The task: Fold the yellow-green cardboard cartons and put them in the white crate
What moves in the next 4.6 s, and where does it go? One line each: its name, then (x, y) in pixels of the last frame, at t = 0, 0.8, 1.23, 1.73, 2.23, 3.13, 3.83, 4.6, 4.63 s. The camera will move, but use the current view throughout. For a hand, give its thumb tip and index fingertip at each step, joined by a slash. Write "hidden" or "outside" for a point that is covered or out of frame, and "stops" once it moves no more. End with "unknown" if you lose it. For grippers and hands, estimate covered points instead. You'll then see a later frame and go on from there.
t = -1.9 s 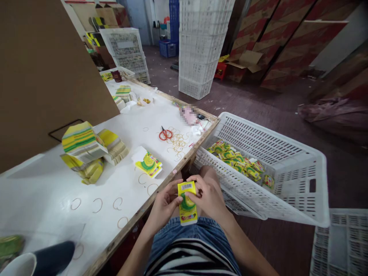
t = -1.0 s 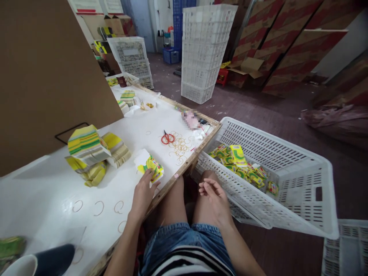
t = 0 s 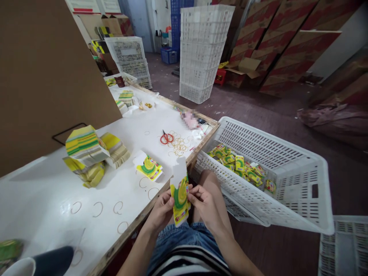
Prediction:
yellow-green carton: (180, 196) (181, 195) (185, 201) (183, 201) (185, 193) (188, 206) (184, 207) (188, 208) (188, 208)
left hand: (176, 198)/(186, 194) (181, 203)/(189, 190) (181, 200)/(190, 189) (182, 196)/(187, 191) (184, 196)/(176, 180) (185, 207)/(181, 182) (183, 204)/(180, 191) (189, 204)/(185, 188) (189, 203)/(186, 188)
right hand: (187, 194)/(189, 197) (188, 193)/(186, 196) (189, 195)/(190, 182) (192, 190)/(194, 182) (192, 191)/(193, 184) (194, 191)/(193, 179) (187, 200)/(187, 189) (192, 192)/(190, 192) (192, 193)/(190, 193)

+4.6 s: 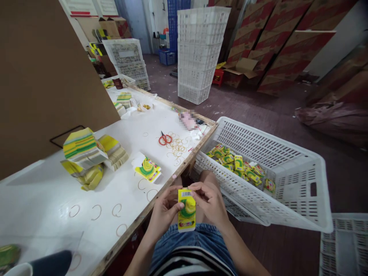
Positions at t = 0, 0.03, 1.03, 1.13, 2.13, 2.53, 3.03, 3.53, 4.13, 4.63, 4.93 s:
yellow-green carton: (147, 168) (147, 168) (148, 167) (148, 167) (185, 191) (185, 198) (182, 201) (186, 212) (182, 211) (181, 209) (179, 204)
left hand: (187, 205)/(183, 189) (187, 204)/(184, 189) (157, 178)/(145, 166) (159, 180)/(152, 168) (180, 195)/(184, 190) (182, 197)/(186, 197) (182, 199)/(185, 200) (186, 206)/(196, 210) (181, 200)/(190, 196) (182, 201)/(189, 198) (182, 200)/(187, 195)
right hand: (191, 193)/(188, 193) (190, 194)/(188, 193) (192, 189)/(190, 188) (192, 190)/(190, 188) (189, 194)/(195, 187) (189, 197)/(189, 180) (187, 204)/(182, 189) (187, 200)/(188, 195) (186, 201)/(184, 190) (186, 200)/(184, 198) (182, 204)/(180, 197)

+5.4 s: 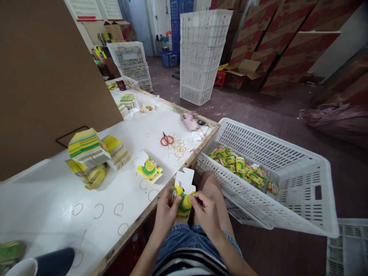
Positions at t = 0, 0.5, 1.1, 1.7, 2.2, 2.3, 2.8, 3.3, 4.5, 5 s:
yellow-green carton: (184, 199) (189, 212) (187, 210) (187, 212) (192, 203) (223, 157) hidden hidden hidden hidden
yellow-green carton: (149, 168) (149, 168) (149, 168) (149, 168) (149, 168) (149, 168) (148, 168) (158, 171) (176, 171) (181, 176)
left hand: (182, 197)/(180, 188) (187, 210)/(185, 193) (186, 206)/(186, 191) (187, 204)/(186, 188) (187, 200)/(184, 183) (176, 193)/(173, 179) (157, 190)/(157, 176) (148, 183)/(148, 177) (177, 175)/(174, 161) (182, 179)/(181, 166)
right hand: (190, 197)/(190, 204) (194, 196)/(191, 197) (195, 198)/(190, 192) (191, 196)/(188, 190) (203, 184)/(203, 182) (228, 171)/(230, 168) (161, 173)/(162, 165) (169, 174)/(169, 174) (183, 168)/(181, 162) (190, 165)/(184, 165)

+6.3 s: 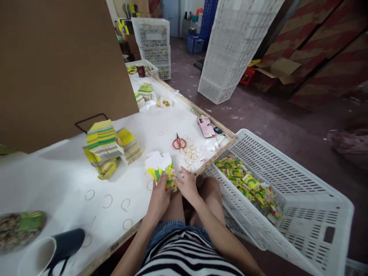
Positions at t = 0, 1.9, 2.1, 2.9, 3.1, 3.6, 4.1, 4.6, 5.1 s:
yellow-green carton: (164, 173) (195, 221) (194, 218) (197, 221) (208, 200) hidden hidden hidden hidden
yellow-green carton: hidden (161, 176) (161, 176) (161, 176) (161, 176) (162, 179) (173, 205) (183, 201) (189, 231)
left hand: (171, 189)/(170, 175) (195, 232)/(191, 199) (194, 223)/(194, 201) (198, 226)/(197, 202) (187, 206)/(186, 188) (171, 195)/(172, 181) (170, 199)/(178, 188) (181, 198)/(174, 183) (185, 222)/(184, 195)
right hand: (175, 179)/(177, 171) (203, 210)/(198, 216) (211, 203)/(207, 194) (201, 209)/(197, 200) (223, 201)/(223, 192) (175, 179)/(175, 172) (182, 199)/(181, 195) (184, 198)/(186, 199) (193, 205)/(191, 211)

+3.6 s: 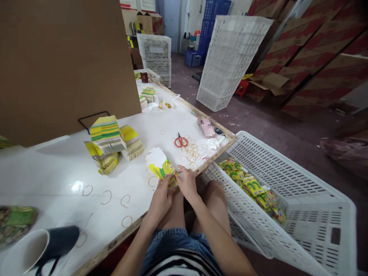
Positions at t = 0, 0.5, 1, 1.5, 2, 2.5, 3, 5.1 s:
yellow-green carton: (164, 169) (177, 189) (187, 188) (195, 212) (191, 206) (192, 209) (192, 210) hidden
left hand: (172, 190)/(174, 175) (173, 188)/(180, 181) (184, 189)/(175, 177) (188, 211)/(186, 187) (188, 205)/(188, 188) (191, 208)/(192, 188) (194, 209)/(193, 191) unknown
right hand: (177, 174)/(177, 167) (185, 190)/(183, 187) (187, 190)/(188, 192) (197, 194)/(195, 201) (195, 202)/(192, 190) (196, 200)/(195, 190) (198, 195)/(195, 192) (164, 104)/(166, 107)

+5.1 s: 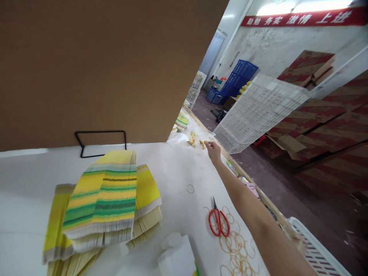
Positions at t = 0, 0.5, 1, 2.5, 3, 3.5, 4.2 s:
yellow-green carton: (181, 261) (181, 261) (181, 261) outside outside hidden hidden

